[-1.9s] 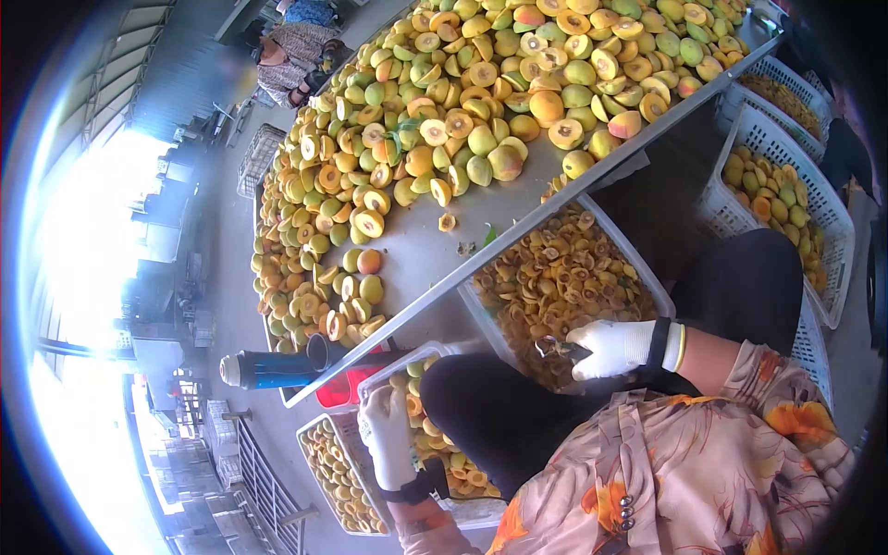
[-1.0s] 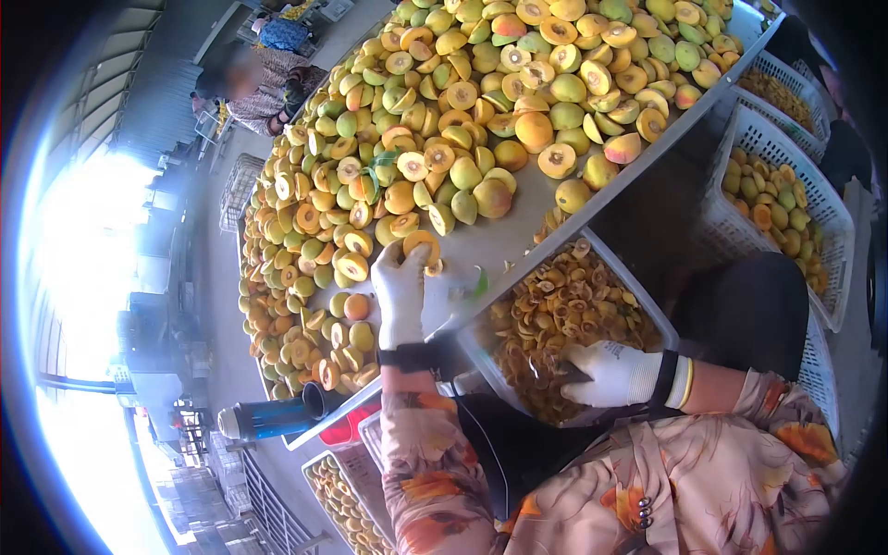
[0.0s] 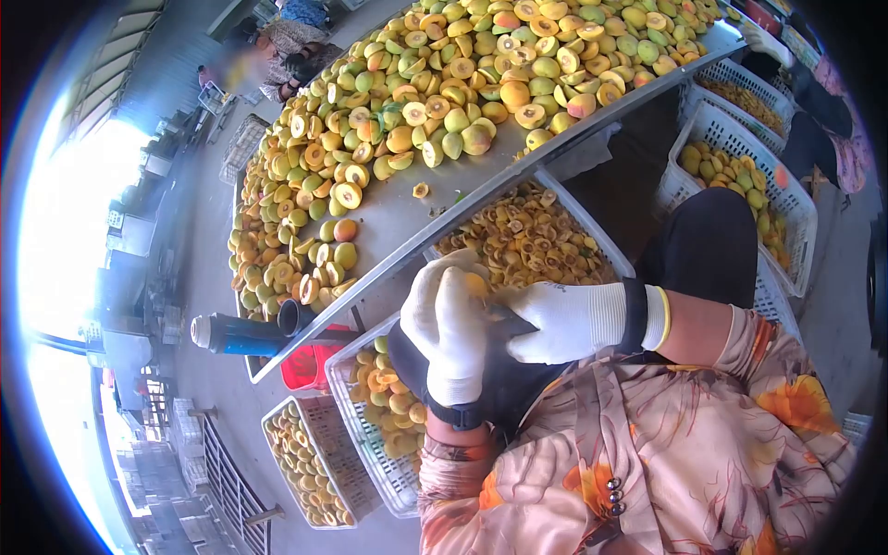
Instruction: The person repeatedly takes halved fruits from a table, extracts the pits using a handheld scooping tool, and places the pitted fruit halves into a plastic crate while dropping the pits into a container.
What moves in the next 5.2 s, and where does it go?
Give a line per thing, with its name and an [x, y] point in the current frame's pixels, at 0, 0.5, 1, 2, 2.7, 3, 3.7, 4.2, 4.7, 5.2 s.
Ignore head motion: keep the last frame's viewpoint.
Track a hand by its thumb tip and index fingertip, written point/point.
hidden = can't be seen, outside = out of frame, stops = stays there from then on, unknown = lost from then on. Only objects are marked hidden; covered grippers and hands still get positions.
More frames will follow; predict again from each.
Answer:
metal pitting scoop: [505, 319] [515, 304] [532, 287] [495, 291] [511, 319] [516, 306] [503, 287] [529, 270] [509, 251] [491, 265]
yellow peach half: [472, 286] [443, 288] hidden hidden hidden hidden hidden hidden hidden hidden
yellow-green peach half: [346, 255] [346, 255] [346, 255] [466, 272] [479, 286] [485, 272] [434, 299] hidden hidden hidden
red-blushed peach half: [346, 230] [346, 230] [346, 230] [346, 230] [346, 230] [346, 230] [346, 230] [346, 230] [355, 227] [468, 257]
left hand: [444, 269]/[468, 260] [423, 262]/[446, 263] [340, 276]/[327, 265] [453, 270]/[454, 241] [449, 269]/[469, 255] [455, 250]/[475, 242] [392, 275]/[430, 267] [341, 265]/[326, 257] [354, 211]/[355, 216] [432, 248]/[458, 230]
right hand: [508, 350]/[492, 329] [542, 344]/[543, 344] [543, 294]/[546, 284] [506, 315]/[504, 288] [518, 350]/[485, 326] [526, 332]/[509, 321] [540, 321]/[547, 320] [534, 276]/[540, 268] [516, 265]/[522, 252] [502, 287]/[501, 267]

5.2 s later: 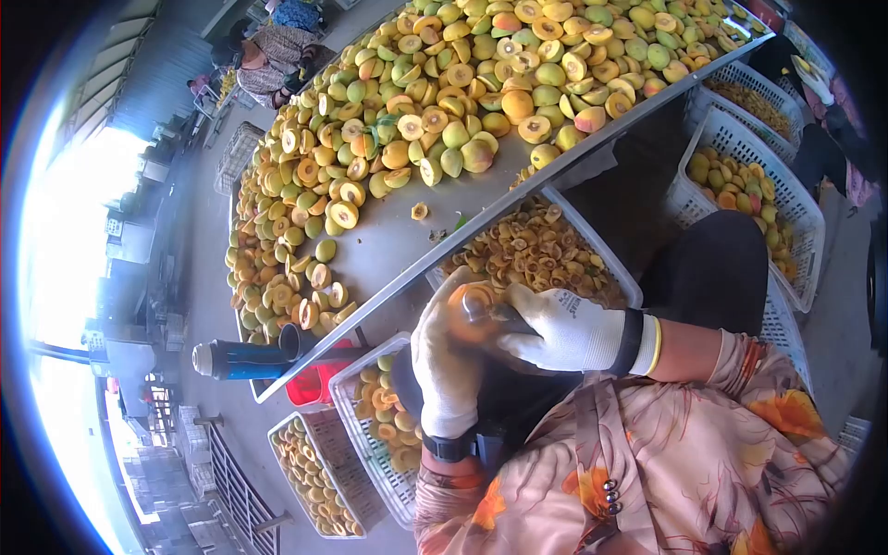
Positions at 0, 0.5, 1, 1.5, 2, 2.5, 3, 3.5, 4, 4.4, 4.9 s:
metal pitting scoop: [497, 315] [515, 349] [524, 351] [523, 341] [527, 338] [541, 334] [538, 339] [532, 327] [528, 318] [534, 316] [529, 324]
red-blushed peach half: [472, 305] [486, 323] [493, 324] [500, 317] [441, 324] [364, 456] hidden hidden hidden hidden hidden
yellow peach half: [344, 215] [344, 215] [344, 215] [344, 215] [344, 215] [344, 215] [344, 215] [344, 215] [345, 209] [343, 195] [240, 235]
left hand: [433, 302]/[461, 274] [442, 328]/[462, 300] [452, 310]/[484, 295] [466, 295]/[498, 291] [385, 310]/[439, 286] [340, 453]/[354, 445] [486, 469]/[478, 467] [317, 292]/[310, 285] [351, 214]/[336, 200] [353, 204]/[332, 195] [210, 232]/[230, 214]
right hand: [508, 338]/[506, 316] [511, 370]/[509, 350] [522, 384]/[504, 349] [525, 379]/[528, 373] [539, 378]/[539, 371] [552, 359]/[557, 346] [549, 362]/[552, 343] [541, 346]/[552, 328] [535, 331]/[547, 318] [539, 329]/[549, 316] [533, 353]/[542, 327]

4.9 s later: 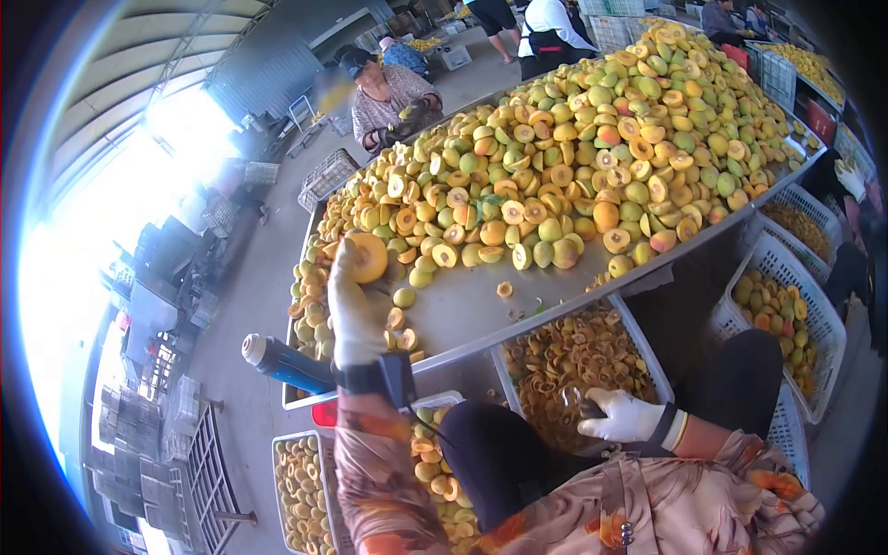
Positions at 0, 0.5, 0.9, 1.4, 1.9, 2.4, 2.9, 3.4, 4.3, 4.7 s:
metal pitting scoop: [583, 404] [580, 415] [575, 426] [590, 405] [593, 411] [590, 412] [586, 414] [597, 405] [592, 389] [578, 376]
yellow peach half: [365, 258] [556, 389] [562, 400] [579, 374] [578, 380] [586, 378] [437, 437] hidden hidden hidden
yellow peach half: [444, 255] [444, 255] [444, 255] [444, 255] [444, 255] [444, 255] [444, 255] [444, 255] [460, 274] [541, 342]
left hand: [342, 244]/[360, 236] [529, 385]/[546, 358] [547, 399]/[544, 369] [564, 365]/[572, 342] [553, 361]/[574, 350] [557, 354]/[596, 350] [408, 417]/[434, 411] [412, 321]/[404, 310] [460, 259]/[459, 259] [550, 339]/[537, 314]
right hand: [582, 427]/[591, 409] [576, 438]/[583, 416] [571, 432]/[572, 418] [588, 440]/[578, 422] [593, 436]/[573, 412] [591, 450]/[578, 440] [597, 431]/[599, 417] [601, 413]/[606, 404] [587, 401]/[594, 388] [573, 407]/[577, 375]

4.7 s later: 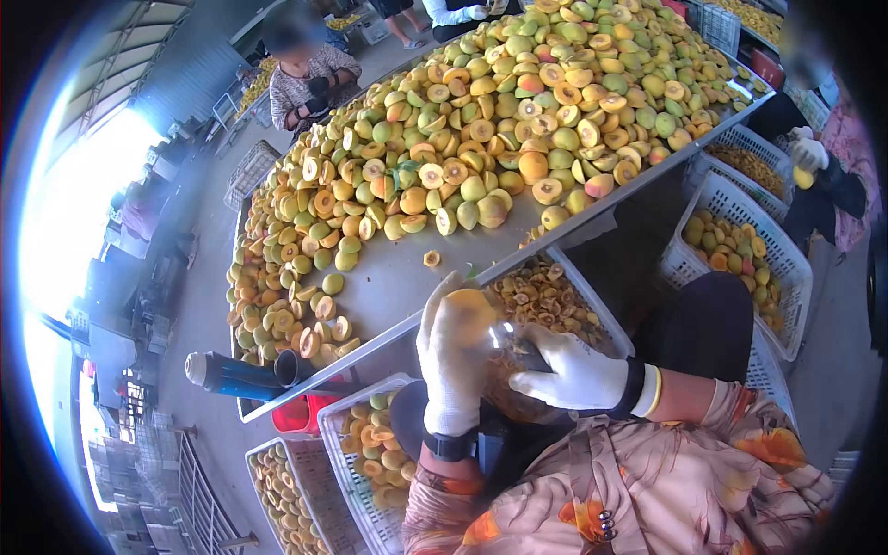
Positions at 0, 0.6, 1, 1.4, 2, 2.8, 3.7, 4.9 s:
metal pitting scoop: [516, 347] [537, 401] [540, 376] [539, 383] [543, 363] [550, 351] [550, 373] [540, 368]
yellow peach half: [468, 314] [517, 376] [515, 355] [522, 346] [525, 327] [533, 313] [519, 332] hidden
left hand: [475, 310]/[458, 283] [501, 374]/[492, 343] [495, 344]/[497, 318] [493, 337]/[497, 304] [487, 312]/[506, 296] [520, 300]/[536, 289] [465, 301]/[527, 290] [448, 512]/[434, 505]
right hand: [516, 382]/[516, 345] [526, 418]/[522, 392] [538, 394]/[530, 368] [522, 412]/[506, 379] [545, 394]/[519, 370] [552, 386]/[536, 380] [566, 415]/[569, 418] [548, 381]/[550, 366]

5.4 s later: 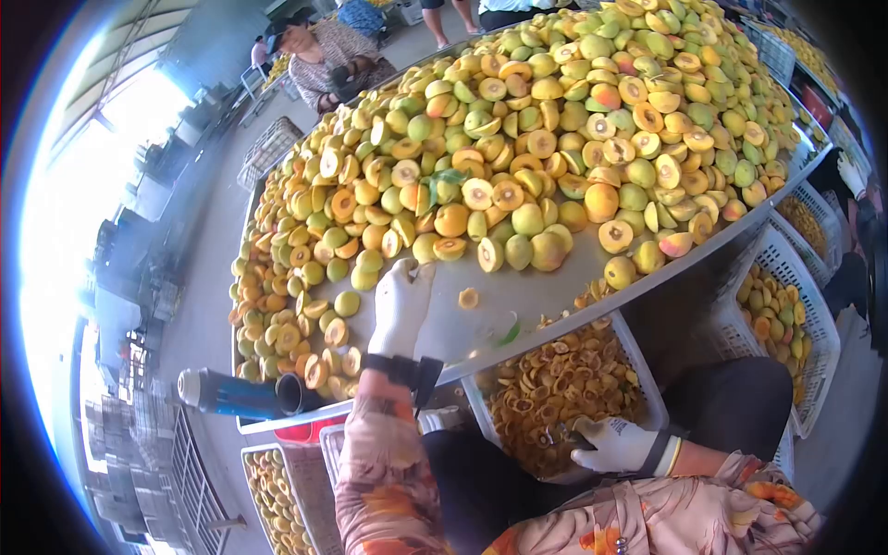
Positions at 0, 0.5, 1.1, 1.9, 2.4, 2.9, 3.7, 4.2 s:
metal pitting scoop: [577, 438] [587, 427] [572, 492] [611, 535] [602, 505] [599, 497] [602, 534] [580, 439]
yellow peach half: [450, 248] [452, 269] [553, 486] [608, 536] [605, 505] [612, 509] [596, 505] hidden
left hand: [430, 269]/[414, 269] [454, 260]/[455, 259] [510, 482]/[543, 445] [574, 534]/[607, 488] [567, 496]/[606, 457] [579, 509]/[608, 462] [568, 483]/[611, 459] [387, 450]/[367, 428]
right hand: [576, 455]/[584, 437] [581, 441]/[588, 421] [551, 501]/[557, 486] outside/[572, 533] [595, 530]/[574, 504] [591, 521]/[572, 494] outside [590, 454]/[595, 438]

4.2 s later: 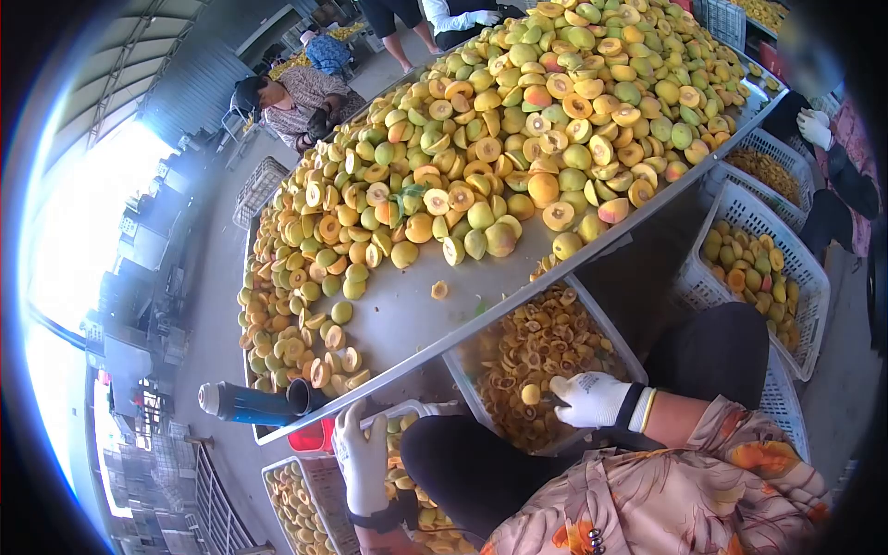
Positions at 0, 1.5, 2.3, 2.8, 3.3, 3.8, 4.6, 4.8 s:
metal pitting scoop: [551, 398] [525, 445] [537, 470] [544, 454] [536, 442] [541, 444] [552, 392] [553, 385]
pale yellow peach half: [452, 250] [486, 430] [505, 459] [514, 437] [508, 414] [528, 424] hidden hidden
left hand: [379, 421]/[361, 404] [445, 416]/[481, 391] [464, 446]/[503, 422] [496, 418]/[518, 401] [476, 397]/[510, 384] [486, 395]/[539, 389] [427, 301]/[410, 286] [485, 250]/[462, 230]
right hand: [562, 410]/[566, 396] [522, 462]/[527, 440] [534, 484]/[520, 452] [541, 478]/[516, 457] [529, 474]/[500, 443] [552, 483]/[556, 477] [579, 394]/[574, 390] [563, 387]/[565, 388]

